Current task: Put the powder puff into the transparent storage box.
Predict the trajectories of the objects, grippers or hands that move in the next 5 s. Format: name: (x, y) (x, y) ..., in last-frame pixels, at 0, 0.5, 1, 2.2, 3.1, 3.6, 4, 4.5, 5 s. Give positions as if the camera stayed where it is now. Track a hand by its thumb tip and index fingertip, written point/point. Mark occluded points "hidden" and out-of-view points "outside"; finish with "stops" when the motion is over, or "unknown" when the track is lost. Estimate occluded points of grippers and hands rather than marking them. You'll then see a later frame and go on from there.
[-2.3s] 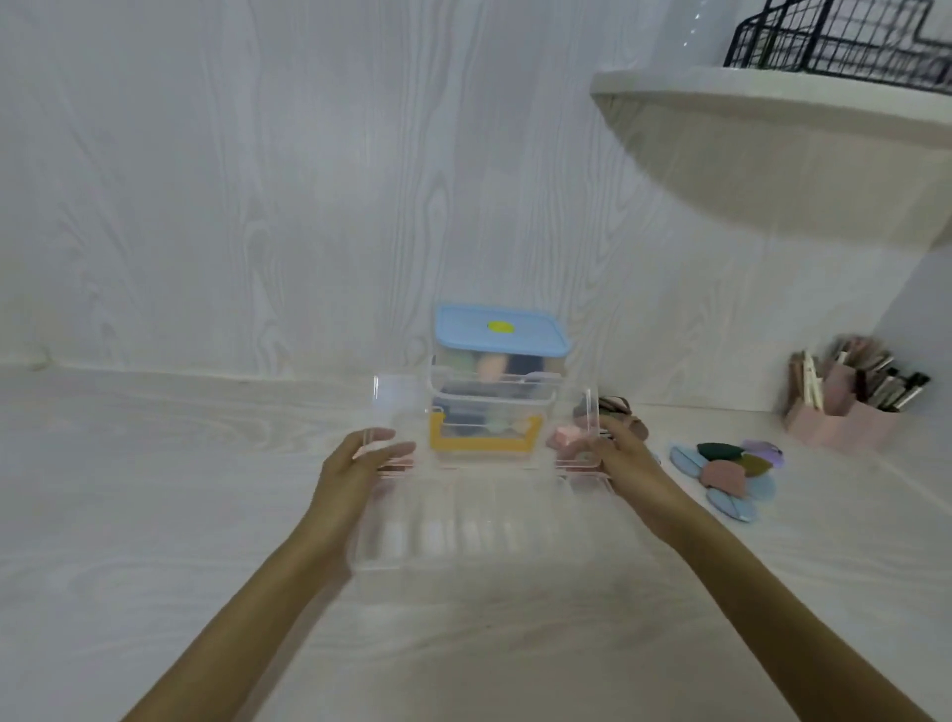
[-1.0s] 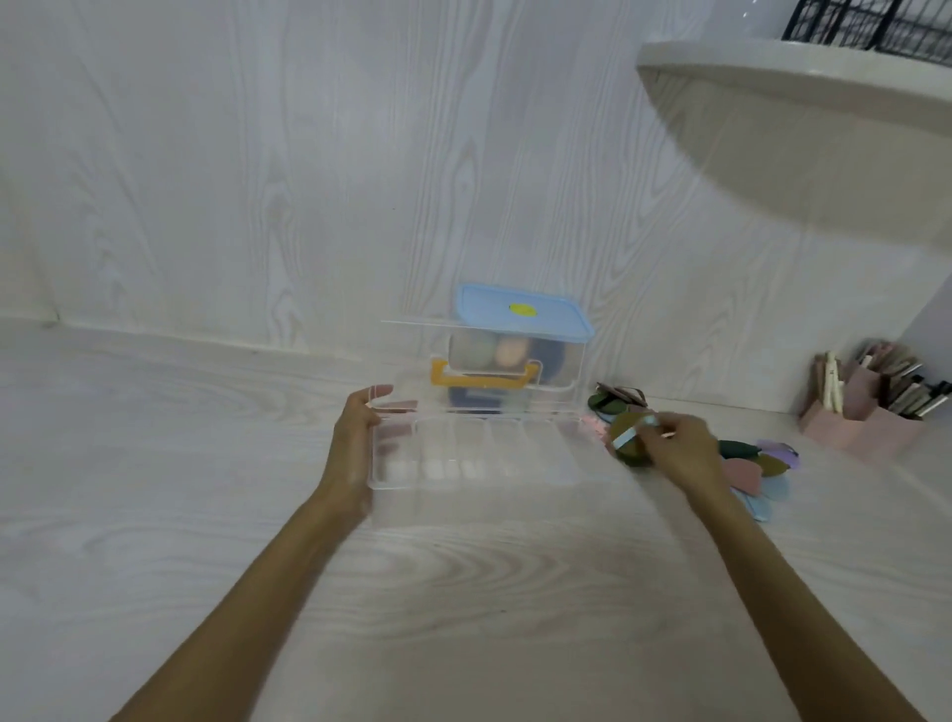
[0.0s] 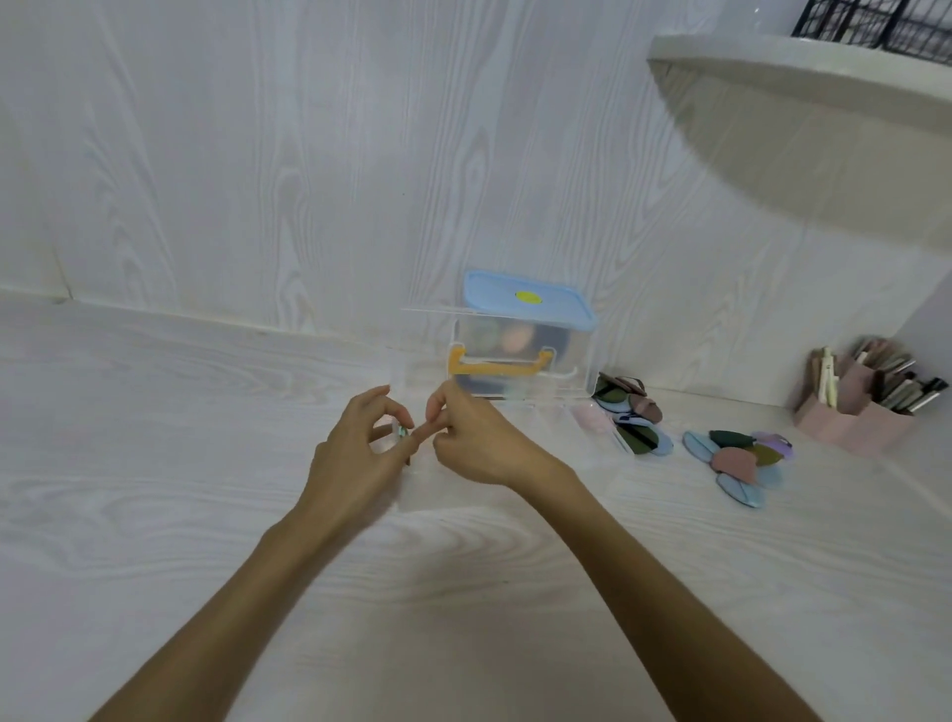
transparent storage box with orange handle: (513, 439) (510, 447) (485, 453) (459, 465) (460, 471) (488, 476) (572, 475) (565, 471) (566, 468)
olive puff with pale blue ribbon: (403, 436) (404, 444) (376, 453) (344, 489) (348, 484) (360, 484) (459, 473) (466, 466) (472, 471)
dark green round puff: (637, 436) (636, 435) (655, 415) (362, 480) (367, 482) (376, 487) (475, 476) (477, 465) (486, 469)
plain pink puff: hidden hidden hidden (569, 425) (576, 419) (599, 400) (619, 384) (647, 361) (516, 439)
left hand: (437, 425)/(419, 430) (412, 446)/(414, 433) (390, 442)/(391, 437) (344, 467)/(370, 440) (362, 477)/(375, 463) (375, 472)/(389, 475) (480, 452)/(484, 460) (444, 456)/(477, 452) (467, 440)/(486, 449)
right hand: (440, 445)/(427, 423) (618, 439)/(633, 429) (667, 395)/(659, 399) (342, 452)/(354, 445) (591, 407)/(570, 400) (581, 416)/(582, 407) (653, 452)/(646, 438) (671, 372)/(671, 358) (523, 429)/(533, 423)

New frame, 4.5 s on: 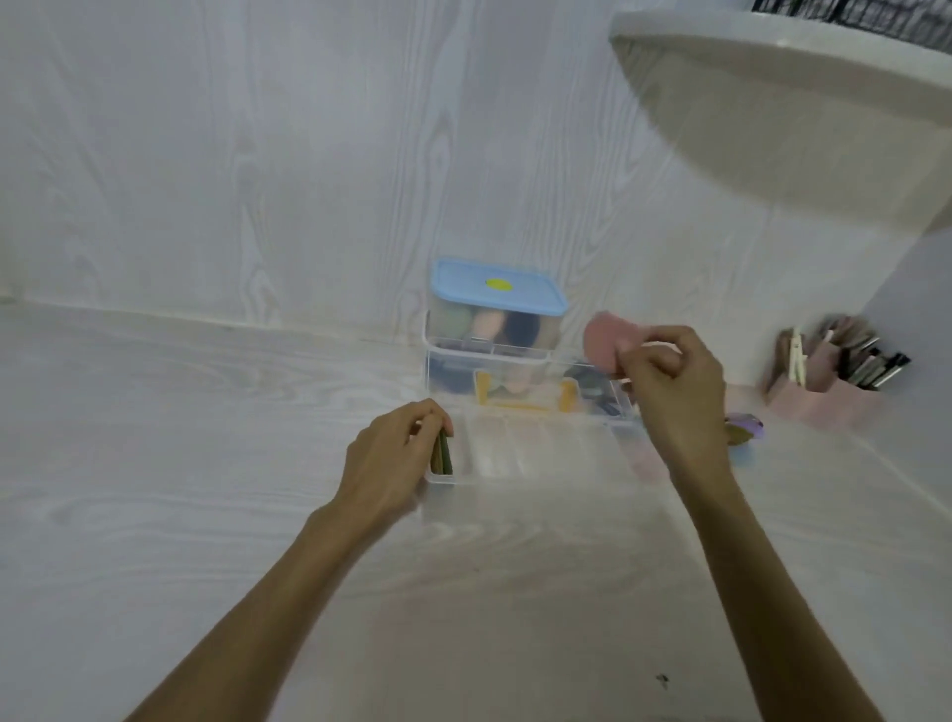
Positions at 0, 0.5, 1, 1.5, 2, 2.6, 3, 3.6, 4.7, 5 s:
transparent storage box with orange handle: (535, 456) (536, 453) (531, 453) (529, 449) (523, 459) (535, 437) (521, 407) (523, 406) stops
olive puff with pale blue ribbon: (436, 456) (441, 459) (435, 467) (437, 461) (437, 457) (433, 438) (429, 414) (433, 395) (426, 405) (430, 405)
dark green round puff: (446, 454) (456, 457) (445, 466) (447, 460) (448, 459) (443, 439) (438, 414) hidden (435, 404) (437, 400)
plain pink puff: (611, 342) (480, 426) (471, 425) (453, 461) (455, 464) (455, 451) (454, 404) stops
pink patterned puff: (644, 459) (644, 459) (644, 459) (644, 459) (644, 459) (644, 459) (644, 459) (634, 453) (462, 406) (461, 407)
left hand: (414, 446)/(447, 440) (435, 429)/(455, 437) (449, 443)/(448, 440) (434, 422)/(446, 437) (465, 462)/(456, 437) (454, 439)/(454, 404) (439, 402)/(444, 378) (464, 412)/(466, 378) (425, 372)/(419, 364) (433, 364)/(441, 335)
right hand: (636, 352)/(636, 339) (490, 415)/(500, 409) (484, 413)/(496, 403) (452, 432)/(447, 429) (602, 395)/(625, 372) (632, 383)/(613, 378) (616, 364)/(605, 369) (641, 465)/(645, 450) (468, 404)/(444, 396) (459, 408)/(440, 403)

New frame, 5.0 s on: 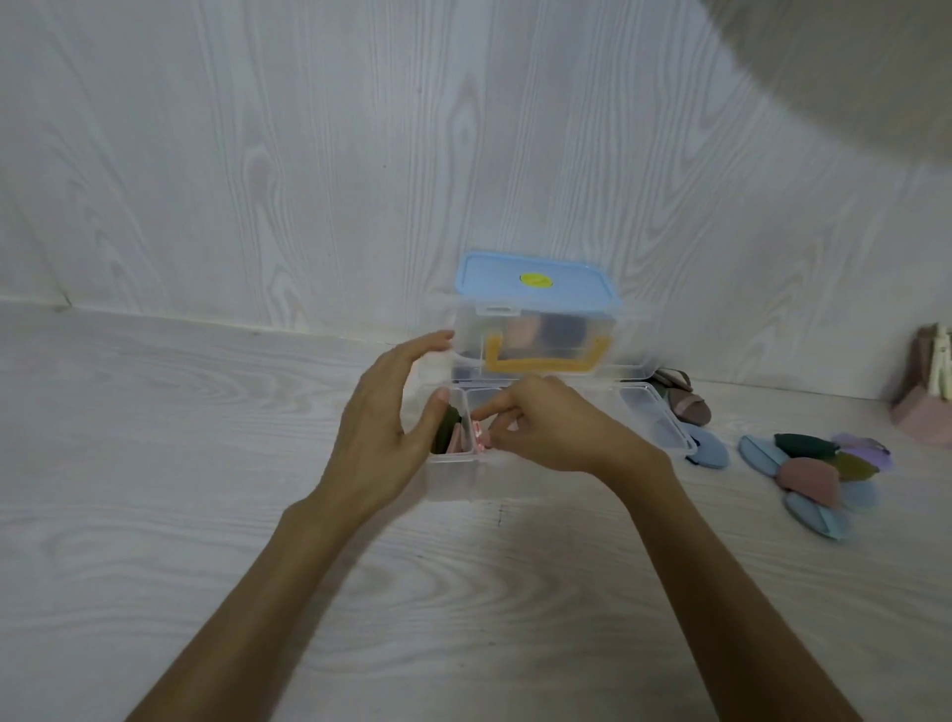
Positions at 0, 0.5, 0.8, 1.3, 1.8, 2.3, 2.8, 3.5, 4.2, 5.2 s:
transparent storage box with orange handle: (562, 429) (555, 432) (558, 429) (559, 430) (561, 428) (558, 438) (543, 435) stops
pink patterned puff: (479, 436) (478, 441) (483, 439) (483, 438) (475, 436) (472, 437) (474, 441) hidden hidden (473, 481)
blue puff with navy ribbon: hidden (689, 436) (704, 441) (714, 397) (496, 415) (484, 441) (484, 441) (476, 450) stops
periwinkle blue round puff: (708, 450) (708, 450) (708, 450) (708, 450) (708, 450) (708, 450) (708, 450) (708, 450) (584, 363) (496, 444)
left hand: (447, 382)/(457, 346) (456, 419)/(481, 435) (456, 419)/(481, 437) (460, 429)/(476, 441) (454, 415)/(475, 433) (452, 421)/(475, 429) (461, 422)/(487, 412) (467, 423)/(481, 375) (468, 424)/(482, 384) (483, 428)/(486, 414)
right hand: (482, 433)/(462, 424) (655, 409)/(624, 409) (685, 421)/(721, 444) (708, 387)/(722, 377) (480, 408)/(487, 385) (493, 413)/(482, 398) (570, 374)/(532, 332) (739, 418)/(725, 410) (592, 354)/(599, 336) (481, 423)/(483, 419)

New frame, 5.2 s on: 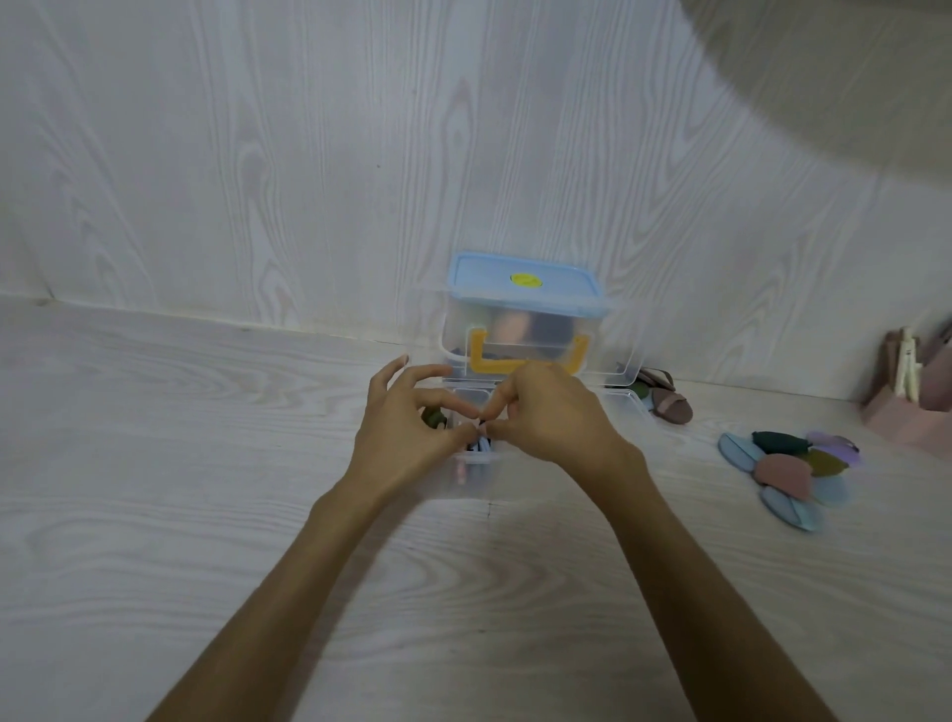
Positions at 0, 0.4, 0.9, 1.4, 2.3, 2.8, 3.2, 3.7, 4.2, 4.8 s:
dusty pink puff: (784, 475) (784, 475) (742, 479) (704, 482) (693, 474) (593, 385) (518, 422) (528, 436) (510, 423) (504, 425)
dark teal puff: (781, 442) (781, 442) (770, 442) (710, 428) (710, 428) (710, 428) (710, 428) (710, 428) (710, 428) (724, 396)
mustard olive puff: (824, 462) (824, 462) (769, 457) (724, 454) (727, 443) stops
light blue puff with ribbon: (791, 509) (791, 509) (771, 511) (752, 513) hidden hidden (748, 494) stops
light blue puff with ribbon: (741, 451) (741, 451) (730, 452) (673, 439) stops
left hand: (473, 424)/(476, 409) (472, 424)/(475, 409) (471, 422)/(480, 411) (473, 420)/(482, 409) (459, 402)/(500, 391) (478, 411)/(501, 399) (483, 405)/(498, 387) (506, 401)/(510, 400) (506, 419)/(502, 413) (508, 425)/(498, 418)
right hand: (471, 418)/(472, 415) (539, 371)/(519, 368) (728, 456)/(750, 439) (707, 475)/(720, 448) (675, 462)/(708, 483) (593, 386)/(599, 363) (504, 415)/(500, 400) (508, 440)/(520, 417) (724, 401)/(722, 396) (732, 392)/(732, 371)

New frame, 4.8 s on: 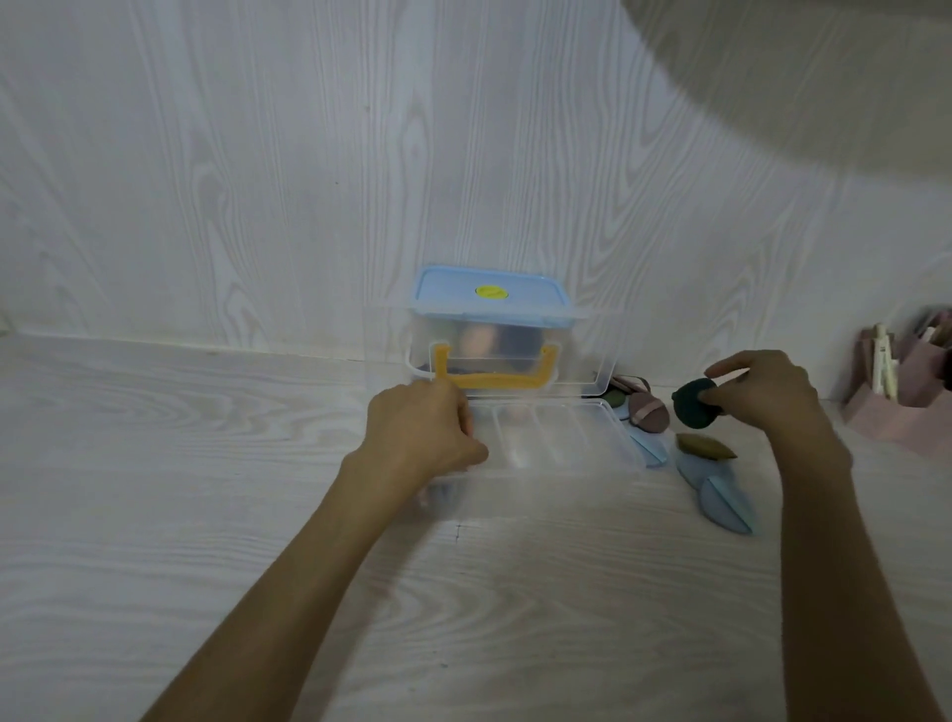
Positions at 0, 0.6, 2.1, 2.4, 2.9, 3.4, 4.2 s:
dark teal puff: (696, 402) (489, 430) (471, 460) stops
mustard olive puff: (705, 445) (705, 445) (689, 443) (717, 392) (495, 426) (488, 441) (489, 457)
left hand: (476, 441)/(466, 435) (468, 409)/(470, 436) (480, 432)/(482, 433) (481, 447)/(483, 430) (479, 449)/(466, 405) (481, 446)/(479, 416) (502, 433)/(494, 417)
right hand: (706, 397)/(706, 375) (489, 424)/(493, 404) (681, 451)/(690, 441) (718, 366)/(721, 379) (495, 395)/(504, 386) (502, 422)/(482, 417) (688, 380)/(672, 373)

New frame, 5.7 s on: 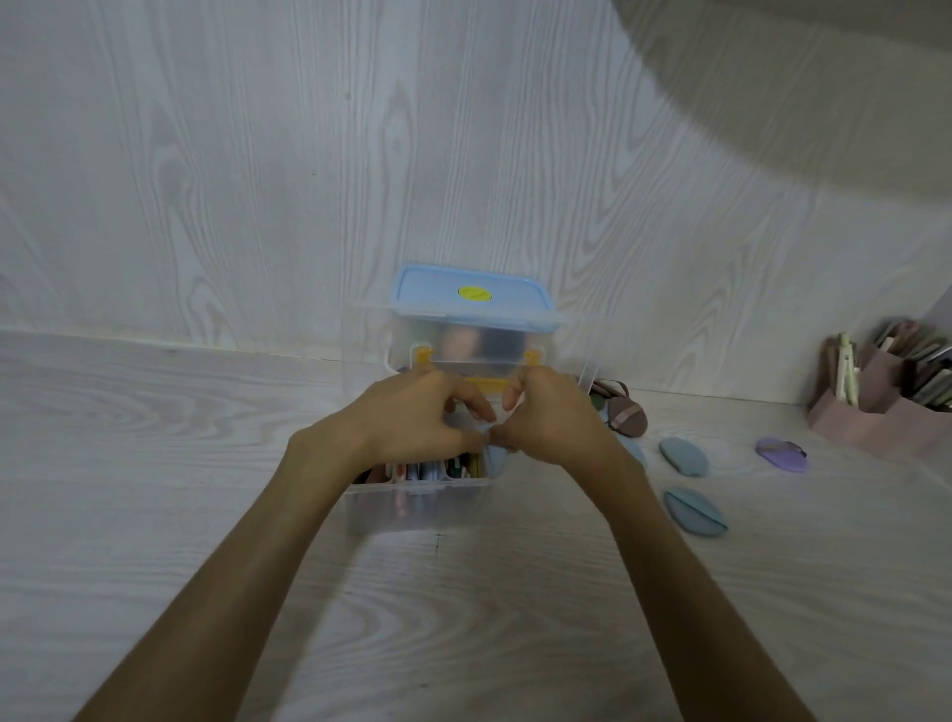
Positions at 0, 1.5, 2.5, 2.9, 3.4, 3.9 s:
light blue puff with ribbon: (695, 512) (518, 435) (501, 461) (496, 466) stops
light blue puff with ribbon: (632, 450) (632, 450) (632, 450) (632, 450) (631, 406) (516, 432)
left hand: (490, 438)/(495, 416) (504, 440)/(505, 372) (503, 426)/(501, 433) (513, 440)/(496, 438) (500, 440)/(501, 436) (500, 439)/(497, 425)
right hand: (483, 438)/(505, 411) (525, 426)/(521, 403) (518, 452)/(512, 421) (644, 449)/(663, 451) (642, 418)/(650, 399) (529, 428)/(528, 404)

